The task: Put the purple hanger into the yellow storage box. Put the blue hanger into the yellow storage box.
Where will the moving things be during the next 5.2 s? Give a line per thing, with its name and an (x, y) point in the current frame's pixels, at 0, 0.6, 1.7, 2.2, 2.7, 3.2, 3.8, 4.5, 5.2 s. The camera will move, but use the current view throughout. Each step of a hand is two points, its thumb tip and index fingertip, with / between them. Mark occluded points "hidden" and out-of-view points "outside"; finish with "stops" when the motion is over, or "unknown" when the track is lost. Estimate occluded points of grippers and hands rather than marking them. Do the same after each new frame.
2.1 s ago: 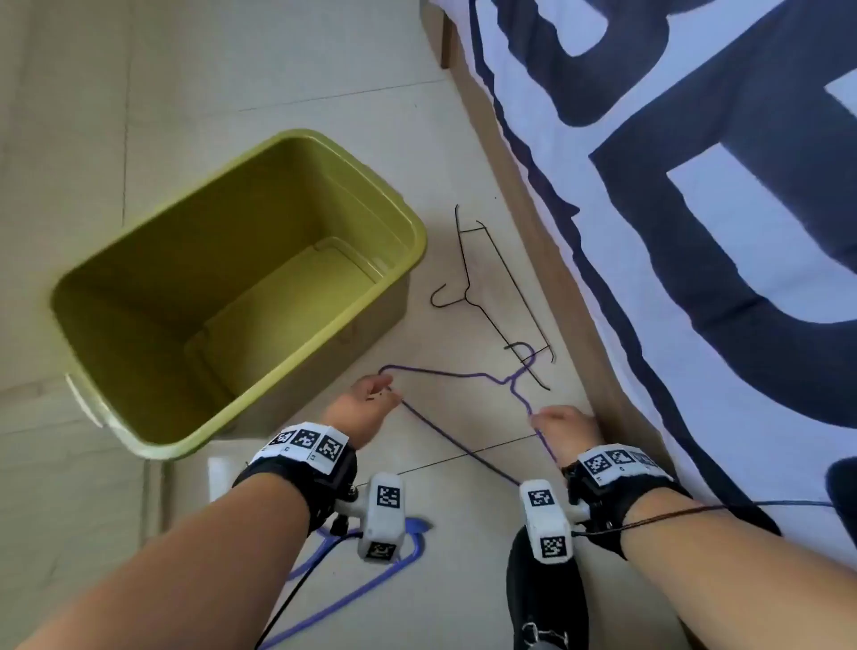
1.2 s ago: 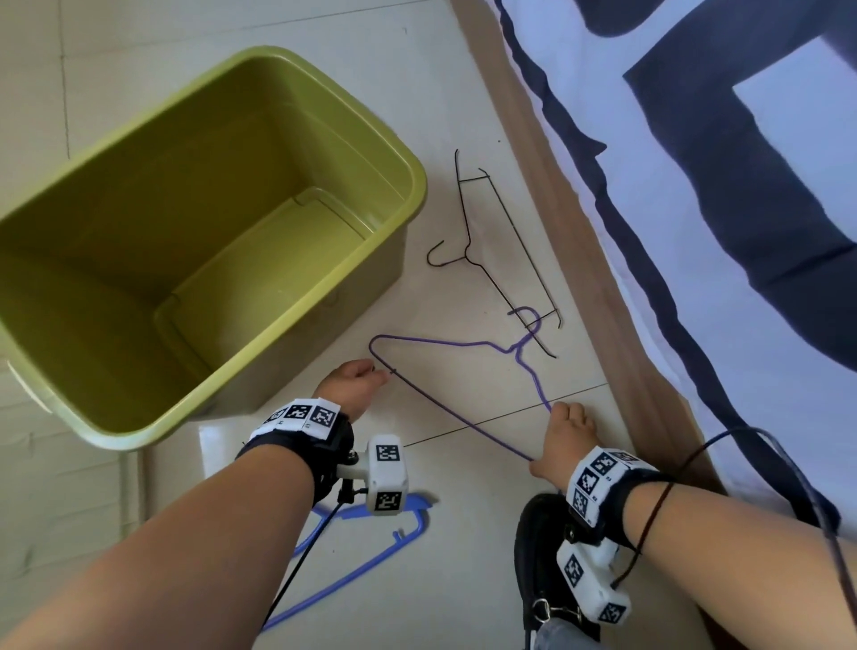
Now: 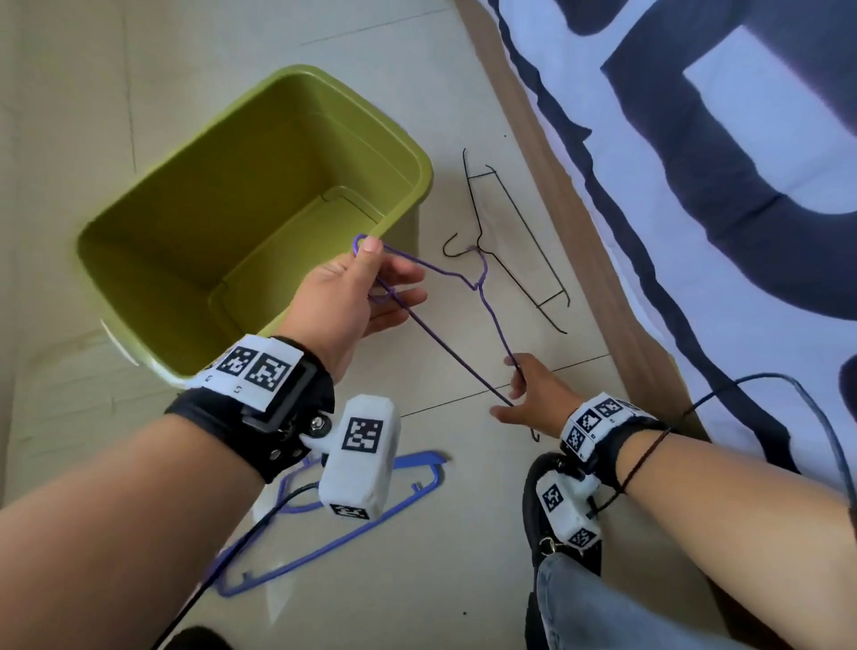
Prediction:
purple wire hanger: (453, 311) (351, 168) (296, 307) (296, 302) (279, 293) (255, 325) stops
blue plastic hanger: (321, 520) (321, 520) (321, 520) (321, 520) (321, 520) (321, 520) (321, 520) (321, 512) (207, 496)
yellow-green storage box: (257, 225) (267, 231) (286, 278) stops
left hand: (374, 236)/(409, 271) (158, 321)/(75, 316) (126, 365)/(81, 312) (119, 423)/(149, 425) (170, 426)/(191, 426) (206, 438)/(226, 433) (266, 450)/(273, 459) (287, 501)/(287, 477) (138, 500)/(142, 494)
right hand: (489, 408)/(505, 360) (461, 251)/(477, 181) (391, 306)/(340, 255) (399, 287)/(341, 241) (365, 237)/(300, 220) (234, 306)/(205, 282) (345, 473)/(339, 462) (369, 475)/(369, 465) (261, 467)/(260, 444)

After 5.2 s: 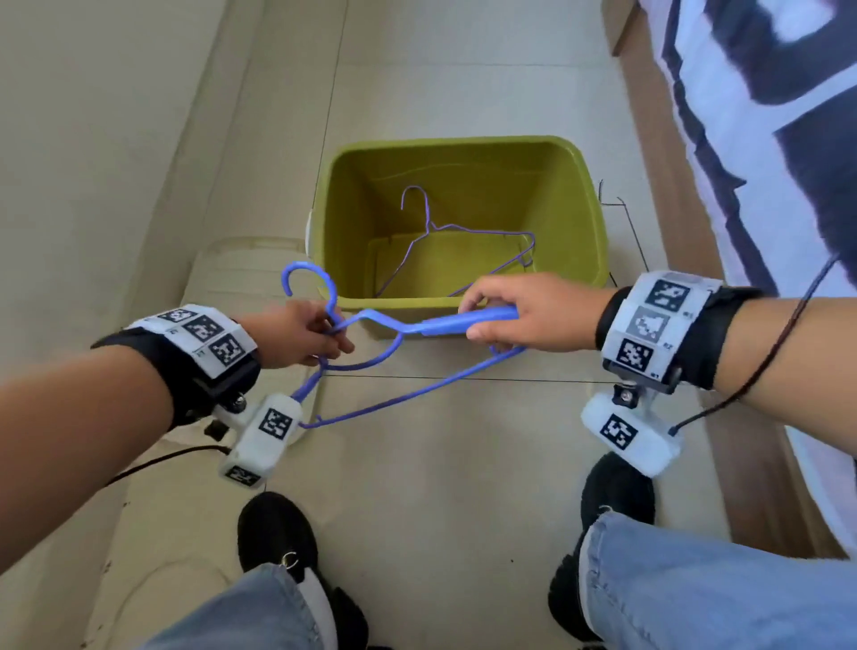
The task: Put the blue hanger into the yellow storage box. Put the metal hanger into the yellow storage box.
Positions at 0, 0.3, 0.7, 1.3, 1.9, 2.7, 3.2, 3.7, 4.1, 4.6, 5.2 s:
blue plastic hanger: (386, 359) (391, 223) (433, 148) (446, 248) (445, 272) stops
thin black metal hanger: (627, 244) (627, 244) (627, 244) (627, 244) (627, 244) (627, 244) (644, 243) (628, 253) (640, 244) (703, 77) (473, 195)
yellow-green storage box: (459, 228) (459, 228) (459, 228) (457, 234) (449, 252) (453, 242) (458, 241) (458, 241) (458, 241) (458, 241) (454, 250)
left hand: (334, 346)/(346, 340) (322, 213)/(330, 210) (301, 178)/(301, 186) (330, 272)/(314, 240) (313, 296)/(298, 263) (592, 243)/(575, 220) (599, 246)/(601, 221) (598, 249)/(599, 232) (599, 248)/(604, 213) (540, 193)/(522, 160) (407, 235)/(379, 164)
right hand: (467, 333)/(463, 321) (522, 118)/(526, 126) (587, 27)/(583, 38) (532, 181)/(529, 191) (523, 198)/(552, 203) (679, 218)/(657, 227) (631, 319)/(667, 309) (627, 333)/(647, 322) (655, 326)/(649, 314) (705, 199)/(684, 186) (600, 174)/(569, 178)

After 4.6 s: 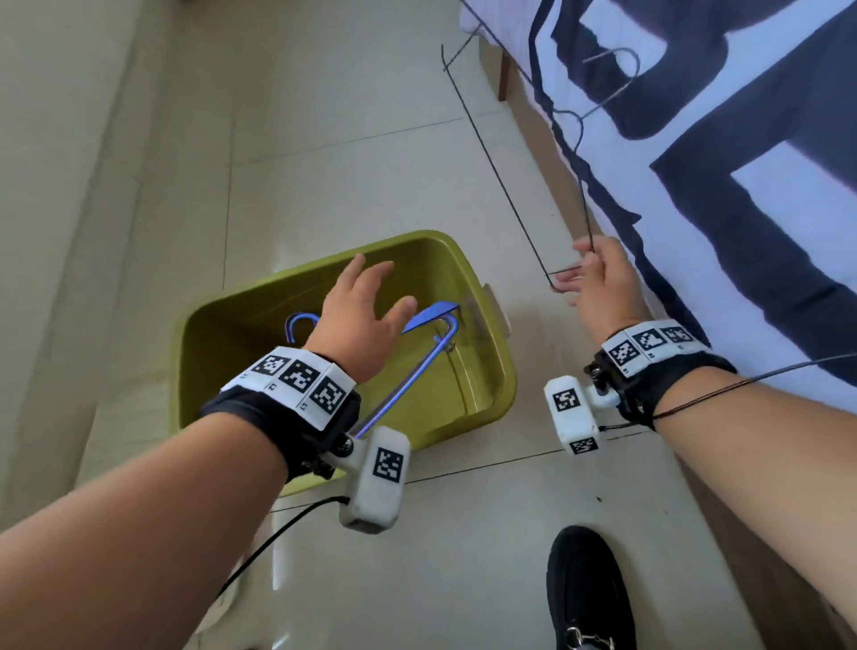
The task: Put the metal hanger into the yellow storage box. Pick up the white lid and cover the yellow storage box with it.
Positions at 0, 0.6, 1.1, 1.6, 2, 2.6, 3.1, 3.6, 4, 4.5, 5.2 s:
thin black metal hanger: (542, 147) (340, 316) (339, 374) (339, 391) (339, 391) (339, 391) (339, 391) (339, 391) (339, 391) (339, 391) hidden
yellow-green storage box: (348, 362) (347, 363) (357, 360) (367, 351) stops
white plastic lid: (134, 422) (134, 422) (134, 422) (134, 422) (134, 422) (134, 422) (134, 422) (149, 501) (102, 496) outside (55, 209)
left hand: (412, 295)/(391, 258) (267, 379)/(222, 306) (259, 420)/(231, 375) (258, 434)/(242, 388) (191, 409)/(164, 370) (11, 531)/outside (66, 590)/(85, 581) (108, 622)/(127, 588) outside/(91, 594) outside outside
right hand: (595, 256)/(570, 246) (465, 266)/(434, 276) (402, 305)/(395, 324) (394, 300)/(385, 300) (253, 333)/(247, 333) (25, 532)/(40, 517) (193, 565)/(219, 553) (223, 561)/(236, 558) (131, 568)/(139, 551) outside (131, 62)/(284, 39)

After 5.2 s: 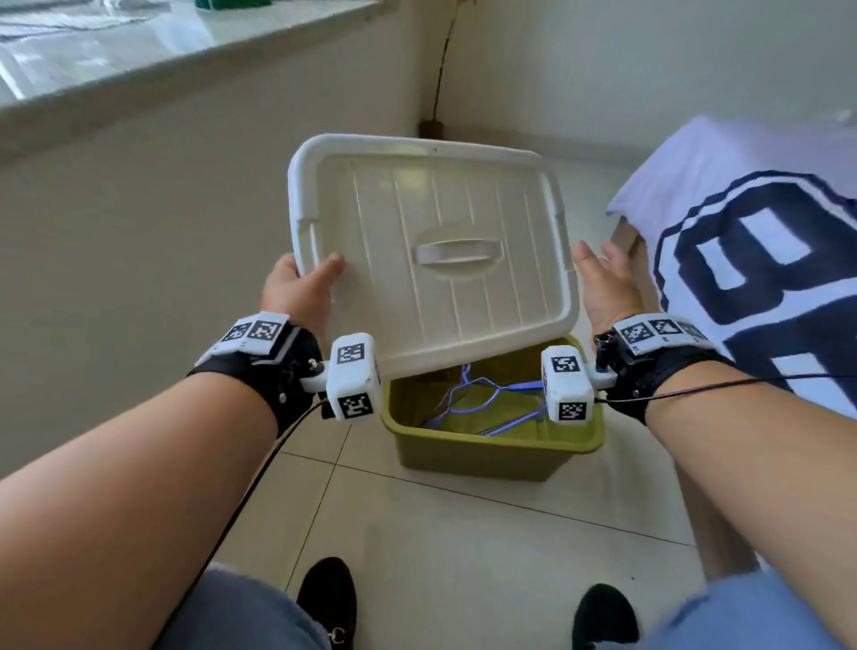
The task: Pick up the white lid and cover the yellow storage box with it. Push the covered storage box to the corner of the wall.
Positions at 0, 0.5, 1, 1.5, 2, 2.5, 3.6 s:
yellow-green storage box: (490, 415) (490, 415) (490, 415) (490, 415) (490, 415) (490, 415) (488, 450)
white plastic lid: (439, 252) (506, 301) (508, 329) (499, 365) (493, 373) (487, 393) (487, 396)
left hand: (340, 254)/(331, 256) (396, 281)/(388, 301) (408, 330)/(405, 324) (409, 364)/(395, 351) (404, 375)/(392, 363) (394, 389)/(387, 387) (397, 392)/(383, 401)
right hand: (578, 240)/(599, 239) (642, 320)/(646, 327) (620, 342)/(634, 362) (595, 382)/(613, 394) (591, 393)/(603, 400) (583, 410)/(596, 425) (587, 412)/(603, 426)

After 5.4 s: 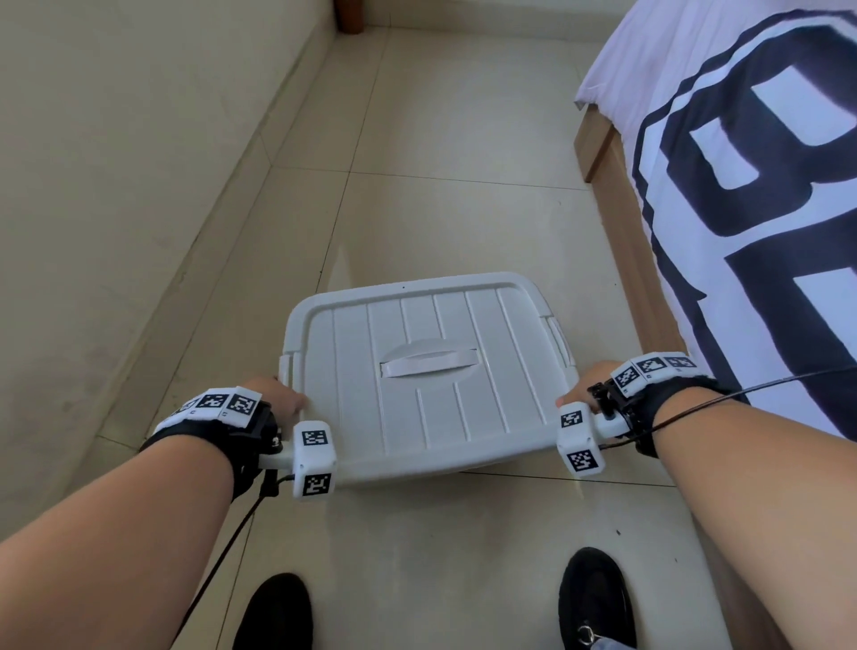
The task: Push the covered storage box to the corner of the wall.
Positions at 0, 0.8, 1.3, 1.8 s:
yellow-green storage box: (442, 470) (162, 413) outside outside
white plastic lid: (428, 373) (332, 353) (181, 341) (155, 348)
left hand: (303, 399)/(284, 402) (229, 413)/(218, 430) (99, 441)/(74, 458) (101, 453)/(79, 463)
right hand: (571, 399)/(583, 408) (399, 387)/(407, 399) (275, 347)/(281, 354) (244, 340)/(256, 346)

